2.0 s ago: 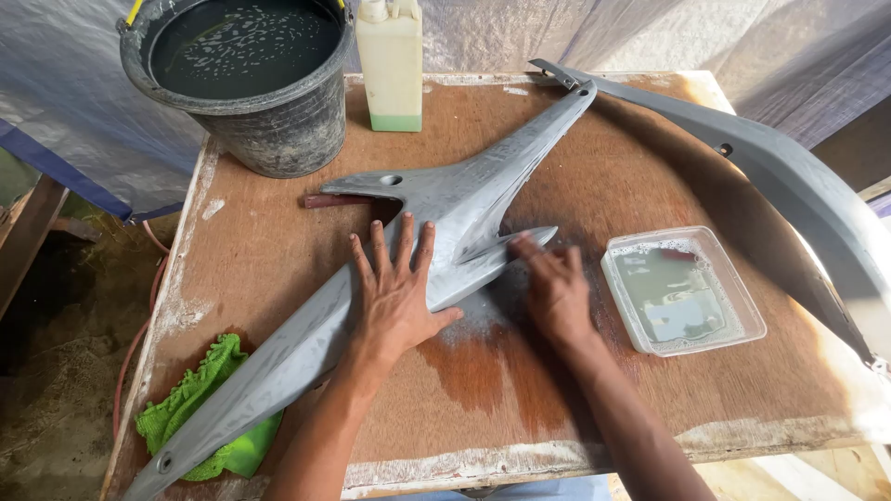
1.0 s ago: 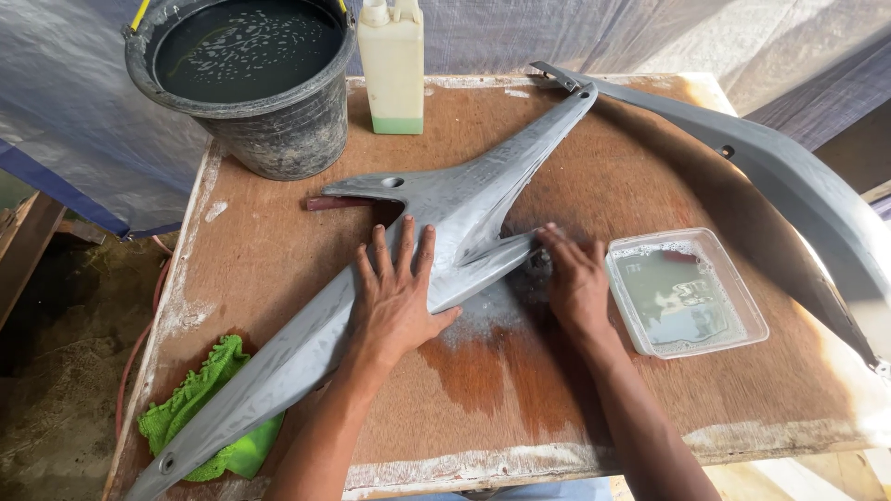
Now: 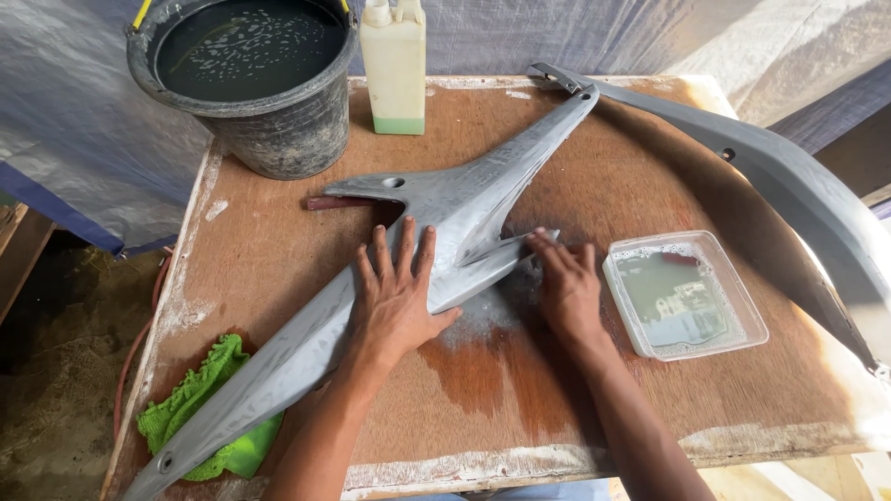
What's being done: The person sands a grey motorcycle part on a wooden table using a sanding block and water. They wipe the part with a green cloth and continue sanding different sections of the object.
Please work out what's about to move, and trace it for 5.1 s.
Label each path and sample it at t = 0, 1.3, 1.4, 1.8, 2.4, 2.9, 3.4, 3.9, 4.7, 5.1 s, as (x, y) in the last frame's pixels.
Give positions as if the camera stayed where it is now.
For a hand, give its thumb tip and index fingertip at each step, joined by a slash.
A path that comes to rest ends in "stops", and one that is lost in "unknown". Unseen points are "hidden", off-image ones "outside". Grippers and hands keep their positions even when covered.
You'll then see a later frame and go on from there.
right hand: (550, 259)/(527, 238) (494, 305)/(457, 279) (514, 286)/(480, 256) (491, 303)/(458, 280) (529, 276)/(497, 248) (541, 270)/(513, 246) (544, 264)/(517, 245) (536, 272)/(509, 250) (503, 302)/(469, 278) (541, 266)/(519, 242)

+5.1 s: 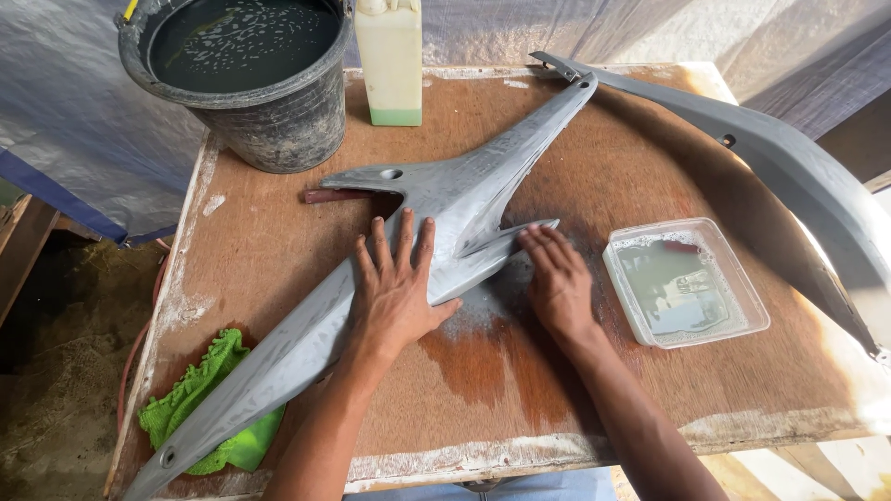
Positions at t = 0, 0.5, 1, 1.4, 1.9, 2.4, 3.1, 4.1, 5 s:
right hand: (541, 257)/(518, 233) (552, 253)/(528, 229) (553, 250)/(530, 225) (511, 273)/(477, 253) (498, 279)/(476, 265) (493, 294)/(463, 271) (553, 253)/(525, 231) (525, 255)/(498, 235) (503, 281)/(473, 265)

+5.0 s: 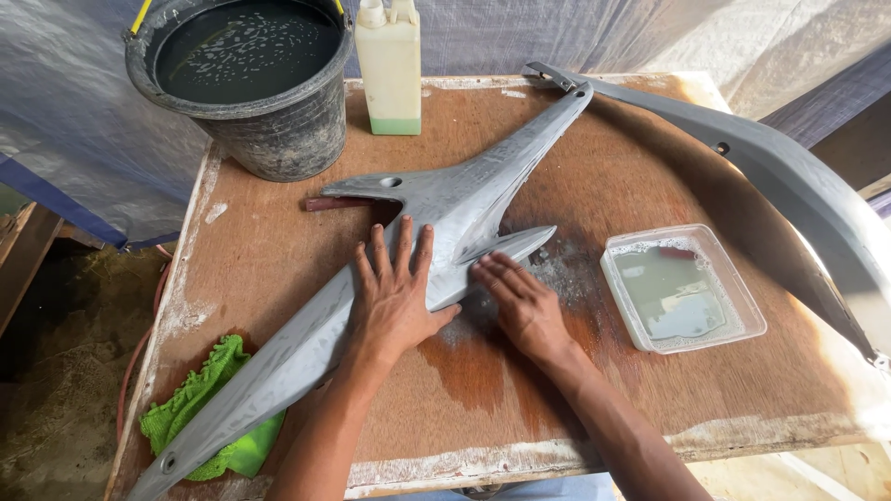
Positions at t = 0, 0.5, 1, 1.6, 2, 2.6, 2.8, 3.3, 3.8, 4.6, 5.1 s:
green cloth: (213, 411) (213, 411) (213, 411) (213, 411) (213, 411) (213, 411) (196, 381) (262, 407) (304, 404) (469, 300) (496, 272)
maroon sanding block: hidden hidden hidden (477, 278) (438, 279) (315, 327) (288, 325) (243, 310) (249, 308) (397, 260) (416, 255)
left hand: (450, 310)/(426, 233) (449, 310)/(426, 232) (459, 311)/(424, 233) (457, 294)/(457, 260) (417, 291)/(424, 279) (307, 344)/(305, 330) (279, 342)/(273, 323) (244, 327)/(237, 312) (242, 328)/(238, 314) (386, 272)/(380, 268) (404, 267)/(399, 262)
right hand: (501, 287)/(472, 271) (507, 286)/(473, 269) (499, 280)/(466, 270) (481, 285)/(469, 267) (457, 290)/(459, 269) (325, 392)/(340, 386) (307, 416)/(296, 397) (301, 405)/(302, 389) (370, 410)/(345, 394) (469, 344)/(456, 310) (503, 282)/(501, 255)

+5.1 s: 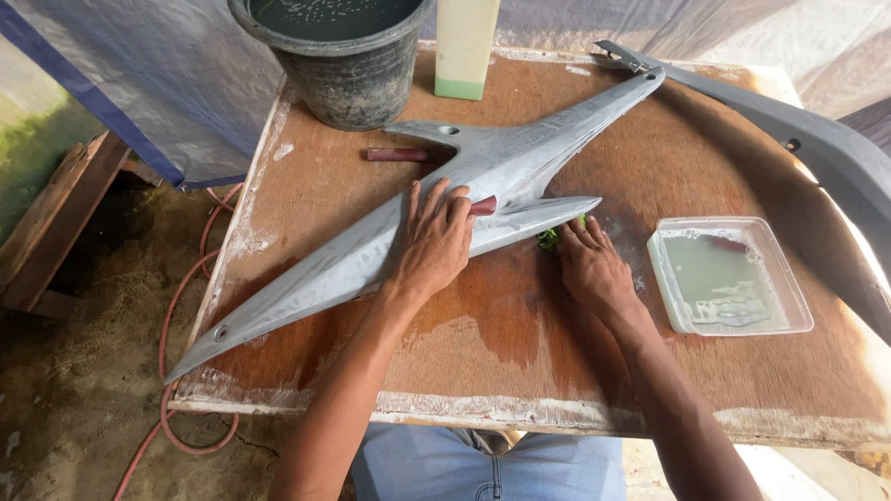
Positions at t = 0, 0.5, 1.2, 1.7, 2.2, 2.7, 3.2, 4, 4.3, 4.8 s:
green cloth: (555, 235) (595, 226) (615, 225) (614, 243) (627, 306) (643, 309) (653, 319) (626, 271) (695, 151) (711, 189)
maroon sanding block: (482, 207) (492, 209) (501, 212) (505, 214) (512, 218) (545, 248) (559, 256) (560, 252) (555, 246) (550, 237)
left hand: (469, 218)/(463, 213) (479, 219)/(473, 214) (489, 220)/(484, 216) (494, 223)/(488, 218) (500, 225)/(497, 218) (528, 251)/(533, 244) (540, 257)/(545, 251) (543, 256)/(545, 248) (537, 251)/(540, 242) (528, 247)/(537, 234)
right hand: (560, 248)/(560, 222) (585, 262)/(582, 244) (604, 268)/(606, 246) (612, 293)/(600, 253) (633, 347)/(619, 328) (634, 350)/(633, 333) (646, 334)/(632, 324) (627, 269)/(626, 243) (695, 152)/(720, 131) (731, 196)/(728, 204)

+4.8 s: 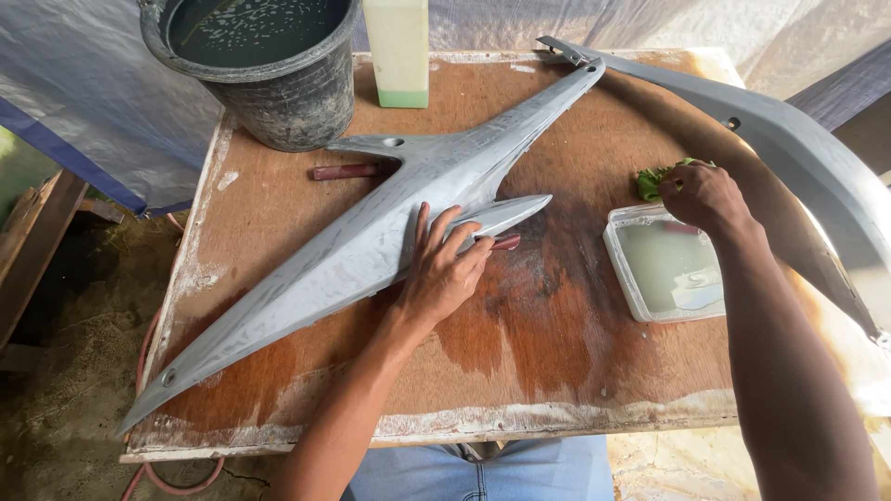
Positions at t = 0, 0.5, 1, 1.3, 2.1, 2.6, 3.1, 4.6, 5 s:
grey forked motorcycle panel: (425, 196) (425, 196) (425, 196) (424, 199) (453, 204) (444, 204) stops
green cloth: (654, 181) (684, 183) stops
maroon sanding block: (504, 242) (493, 239) hidden hidden (597, 203) (473, 247) (476, 238) hidden hidden
left hand: (484, 254)/(491, 241) (468, 243)/(476, 236) (448, 272)/(396, 200) (404, 302)/(356, 197) (425, 297)/(395, 201) (444, 286)/(427, 198) (433, 289)/(417, 201) (430, 229)/(409, 194) (449, 259)/(417, 198)
right hand: (674, 185)/(673, 193) (501, 256)/(494, 225) (639, 237)/(640, 227) (649, 256)/(638, 248) (608, 216)/(590, 208) (474, 271)/(462, 249) (482, 261)/(465, 244) (510, 246)/(500, 230) (484, 254)/(471, 239)

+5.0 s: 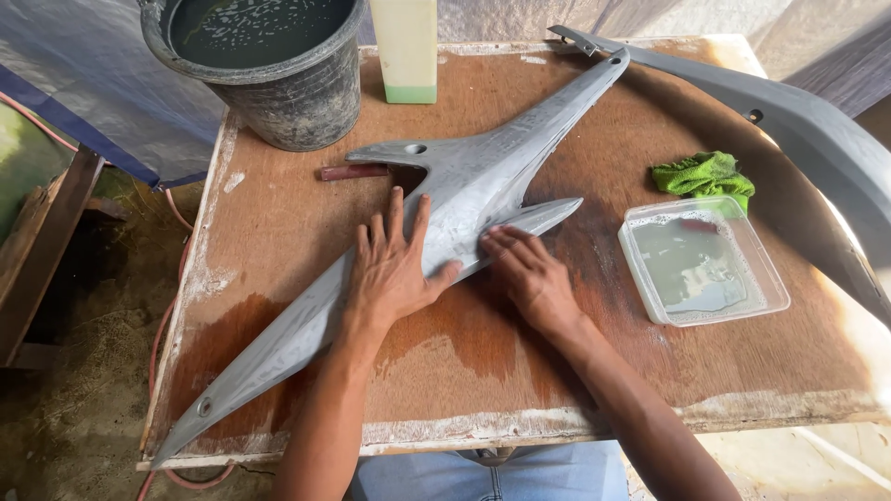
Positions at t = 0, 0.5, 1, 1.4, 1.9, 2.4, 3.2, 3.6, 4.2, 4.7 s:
left hand: (455, 262)/(422, 198) (459, 291)/(425, 202) stops
right hand: (493, 257)/(478, 241) (507, 249)/(490, 228) (525, 247)/(514, 220) (493, 258)/(478, 238) (494, 256)/(478, 239) (491, 256)/(478, 239) (499, 259)/(492, 231) (537, 243)/(534, 216) (496, 254)/(481, 231) (492, 258)/(477, 239)

